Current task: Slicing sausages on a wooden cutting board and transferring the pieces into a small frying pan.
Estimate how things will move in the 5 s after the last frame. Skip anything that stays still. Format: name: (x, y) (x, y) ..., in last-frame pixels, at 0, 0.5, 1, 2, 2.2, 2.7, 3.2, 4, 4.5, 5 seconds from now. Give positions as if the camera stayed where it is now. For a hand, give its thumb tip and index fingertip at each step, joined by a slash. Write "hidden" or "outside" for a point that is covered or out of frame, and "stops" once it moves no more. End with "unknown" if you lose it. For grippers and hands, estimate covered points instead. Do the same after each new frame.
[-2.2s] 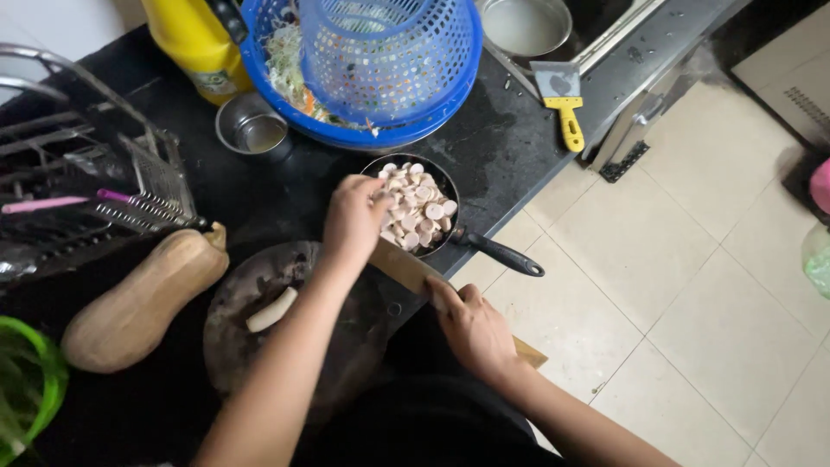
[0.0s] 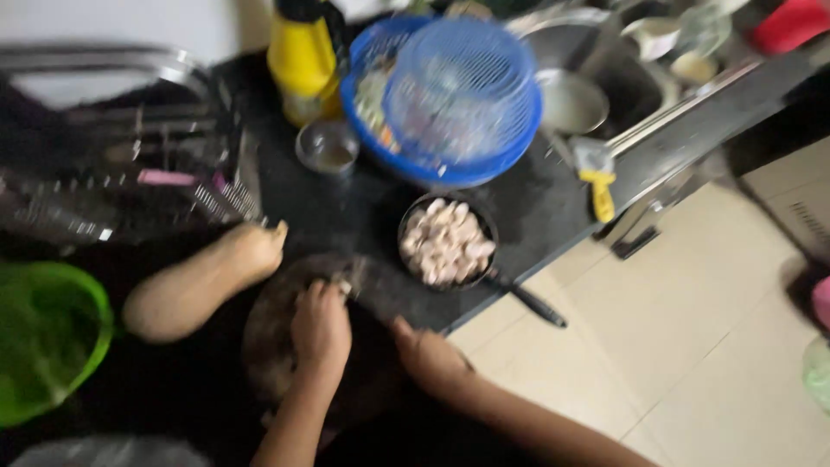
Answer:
large kitchen knife: (385, 319) (388, 329) (375, 321) (376, 326) (380, 329) (455, 306) (492, 299) (453, 310) (404, 331) (396, 333)
pale sausage: (337, 289) (330, 297) (332, 299) (330, 308) (334, 312) (346, 313) (359, 314) (359, 314) (351, 308) (346, 304)
bunch of sausage slices: hidden (347, 295) (348, 292) (343, 296) (351, 302) (427, 276) (461, 267) hidden hidden hidden
single round sausage slice: hidden hidden hidden (339, 274) (339, 274) (357, 279) hidden hidden hidden hidden
left hand: (334, 301)/(337, 297) (334, 300)/(330, 302) (328, 302)/(331, 306) (326, 307)/(328, 304) (318, 305)/(320, 294) (356, 282)/(358, 271) (468, 283)/(464, 251) (366, 281)/(363, 263) (347, 320)/(344, 305) (345, 317)/(345, 309)
right hand: (419, 338)/(418, 322) (417, 359)/(408, 338) (396, 346)/(389, 332) (398, 354)/(393, 335) (408, 359)/(399, 339) (471, 342)/(471, 310) (497, 332)/(504, 298) (472, 353)/(470, 322) (427, 364)/(415, 338) (427, 366)/(414, 343)

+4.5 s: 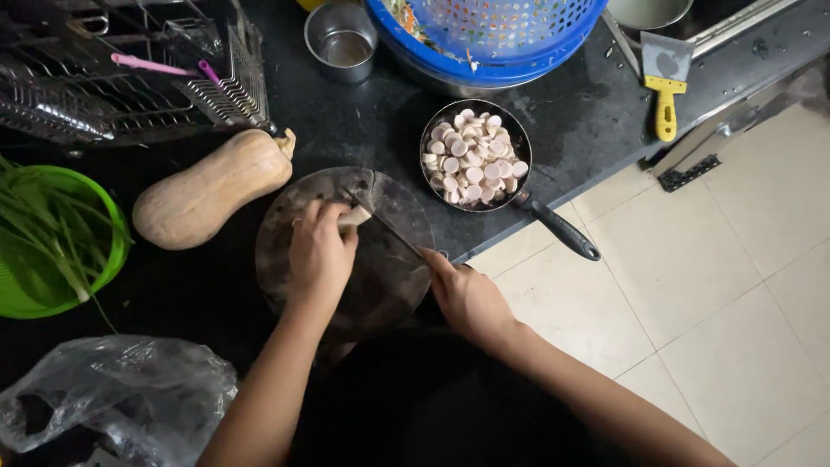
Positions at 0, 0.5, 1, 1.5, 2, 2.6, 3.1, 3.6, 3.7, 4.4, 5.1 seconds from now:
large kitchen knife: (410, 246) (403, 249) (399, 244) (393, 247) (398, 253) (395, 245) (476, 213) (503, 213) (493, 219) (406, 255) (394, 251)
bunch of sausage slices: hidden (358, 207) (355, 207) (357, 211) (358, 216) (358, 217) (442, 181) (485, 160) hidden hidden hidden
left hand: (350, 232)/(347, 216) (349, 229)/(348, 221) (346, 232)/(343, 224) (347, 233)/(346, 224) (344, 232)/(341, 226) (344, 232)/(341, 221) (452, 206)/(434, 166) (488, 170)/(486, 147) (488, 166)/(489, 138) (354, 239)/(350, 228) (347, 240)/(347, 233)
right hand: (433, 282)/(422, 255) (433, 284)/(421, 260) (425, 278)/(414, 253) (420, 277)/(410, 257) (425, 283)/(413, 259) (418, 274)/(410, 256) (489, 252)/(491, 215) (514, 251)/(515, 220) (507, 258)/(507, 228) (433, 292)/(428, 267) (418, 283)/(413, 265)

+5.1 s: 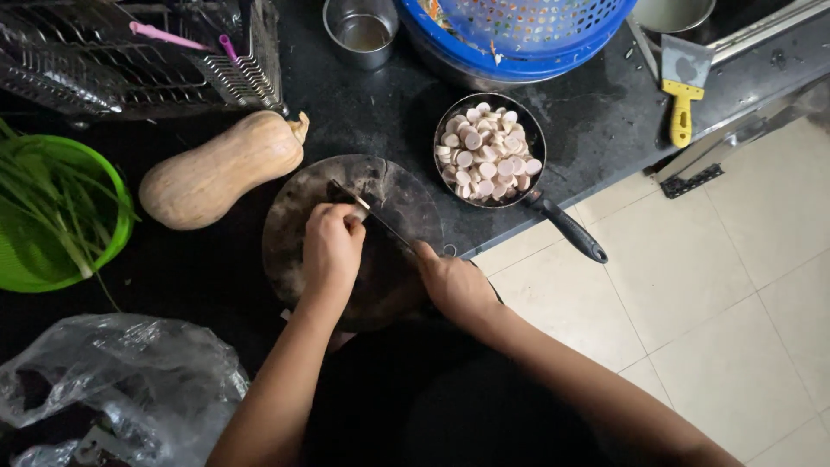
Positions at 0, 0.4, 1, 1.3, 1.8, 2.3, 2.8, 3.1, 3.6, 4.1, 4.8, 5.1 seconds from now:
large kitchen knife: (403, 240) (409, 250) (405, 242) (407, 251) (402, 245) (407, 249) (394, 245) (413, 256) (491, 203) (544, 195) (558, 184) (566, 196)
pale sausage: (354, 214) (357, 216) (353, 215) (352, 219) (348, 220) (349, 222) (345, 220) (330, 205) hidden hidden hidden hidden
bunch of sausage slices: (363, 202) (367, 209) (363, 205) (366, 215) (360, 207) (365, 214) (359, 213) (383, 226) (468, 171) (518, 162) (533, 133) hidden
left hand: (357, 225)/(357, 219) (357, 224)/(356, 220) (354, 226)/(355, 217) (355, 225)/(352, 219) (353, 224)/(352, 217) (352, 225)/(350, 222) (354, 225)/(343, 216) (340, 213)/(328, 194) (354, 94)/(348, 80) (357, 94)/(340, 84) (539, 164)/(553, 141) (535, 169)/(545, 133)
right hand: (426, 273)/(421, 255) (436, 284)/(429, 262) (427, 282)/(422, 255) (435, 284)/(427, 262) (423, 271)/(418, 257) (429, 284)/(424, 261) (419, 274)/(416, 259) (442, 285)/(440, 273) (515, 247)/(511, 225) (557, 234)/(561, 210) (550, 221)/(570, 194) (564, 242)/(583, 212)

